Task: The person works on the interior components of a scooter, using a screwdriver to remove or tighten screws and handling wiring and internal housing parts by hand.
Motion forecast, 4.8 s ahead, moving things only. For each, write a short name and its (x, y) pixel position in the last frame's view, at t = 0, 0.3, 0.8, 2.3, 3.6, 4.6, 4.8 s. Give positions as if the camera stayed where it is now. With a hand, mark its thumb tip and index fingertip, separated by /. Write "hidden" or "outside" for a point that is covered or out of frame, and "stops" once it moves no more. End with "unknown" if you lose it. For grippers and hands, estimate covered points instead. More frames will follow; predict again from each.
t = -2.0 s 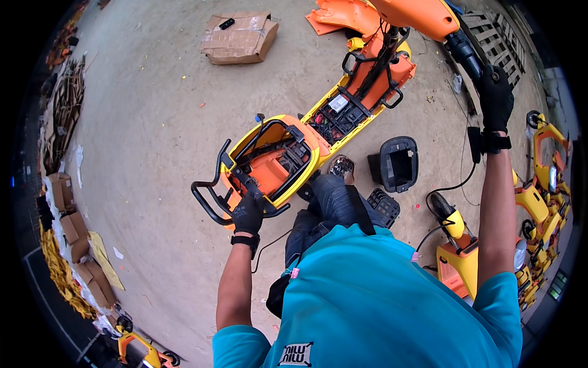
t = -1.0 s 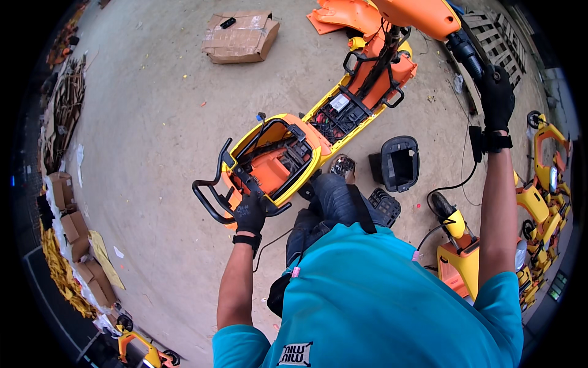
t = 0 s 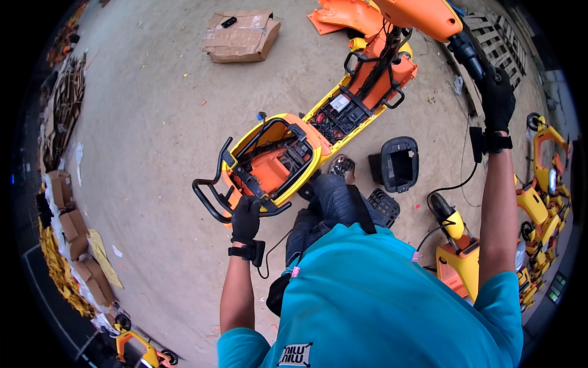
silver screwdriver bit: hidden hidden (423, 90) (272, 311) (262, 296) stops
dark metal socket driver: (245, 185) (243, 185) (221, 213) (272, 320) (260, 304) stops
left hand: (259, 201)/(256, 202) (239, 199)/(242, 199) (237, 214)/(238, 214) (279, 310)/(283, 311) (271, 298)/(275, 300) stops
right hand: (489, 68)/(491, 72) (490, 66)/(491, 70) (411, 133)/(406, 119) (271, 199)/(271, 197) (266, 206)/(266, 201) stops

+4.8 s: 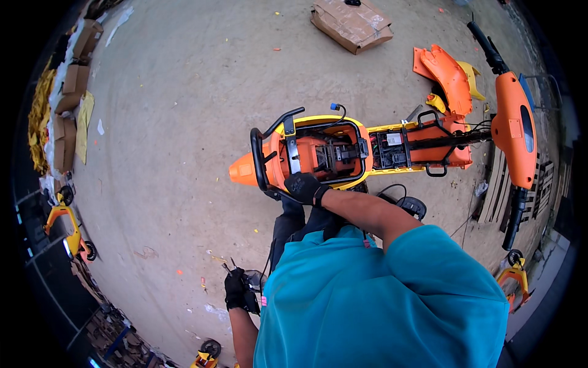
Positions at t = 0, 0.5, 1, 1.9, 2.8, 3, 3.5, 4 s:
silver screwdriver bit: (232, 263) (233, 260) (230, 256) (218, 231) (232, 209) (249, 205) (270, 198) (291, 191)
dark metal socket driver: (226, 268) (225, 265) (223, 261) (208, 233) (219, 209) (234, 207) (279, 200) (311, 183)
left hand: (241, 269)/(242, 274) (240, 268)/(241, 271) (237, 263)/(239, 267) (221, 240)/(221, 245) (229, 220)/(231, 223) (247, 220)/(251, 216) (281, 215)/(282, 216) (288, 203)/(290, 202)
right hand: (291, 189)/(291, 186) (293, 190)/(290, 186) (294, 187)/(292, 183) (406, 157)/(406, 156) (368, 174)/(364, 174) (314, 179)/(310, 176) (284, 210)/(283, 197) (330, 177)/(325, 179)

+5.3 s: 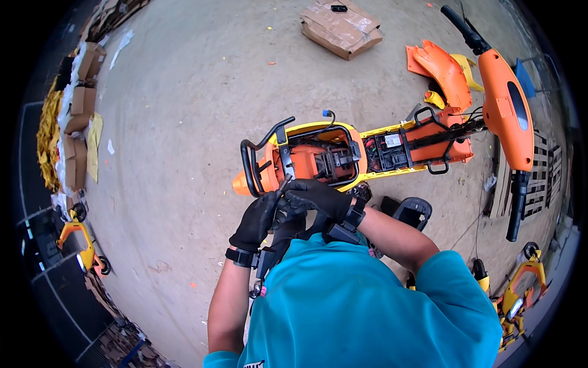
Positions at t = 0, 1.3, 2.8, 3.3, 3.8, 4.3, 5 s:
silver screwdriver bit: (284, 185) hidden (254, 150) (279, 170) (304, 176) (277, 155) (274, 150)
dark metal socket driver: (278, 195) (228, 292) (249, 122) hidden hidden hidden hidden
left hand: (272, 194)/(284, 202) (229, 295)/(233, 300) (248, 122)/(247, 124) (279, 139)/(279, 140) (282, 141)/(277, 139) (287, 137)/(273, 134) (284, 132)/(272, 135)
right hand: (291, 195)/(282, 193) (281, 141)/(285, 139) (256, 164)/(261, 159) (269, 179)/(278, 179) (295, 181)/(295, 180) (275, 163)/(272, 162) (272, 160)/(272, 156)

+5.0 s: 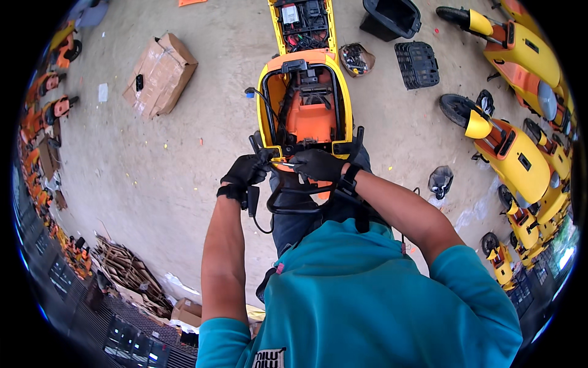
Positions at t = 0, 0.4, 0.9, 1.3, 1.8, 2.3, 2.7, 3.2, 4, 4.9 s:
silver screwdriver bit: (286, 165) (291, 160) (292, 155) (292, 148) (291, 150) (297, 155) (298, 157) (302, 151) (302, 153) (285, 166)
left hand: (266, 151)/(269, 162) (266, 151)/(274, 153) (267, 163)/(274, 151) (274, 165)/(271, 151) (273, 163)/(274, 152) (275, 153)/(274, 153) (276, 159)/(273, 154) (273, 157)/(266, 157) (276, 152)/(273, 156) (265, 145)/(272, 150)
right hand: (296, 170)/(293, 167) (305, 165)/(292, 157) (306, 169)/(296, 159) (306, 160)/(297, 151) (302, 150)/(302, 158) (302, 171)/(300, 168) (302, 175)/(305, 174) (305, 167)/(309, 174) (303, 168)/(304, 170) (298, 177)/(302, 176)

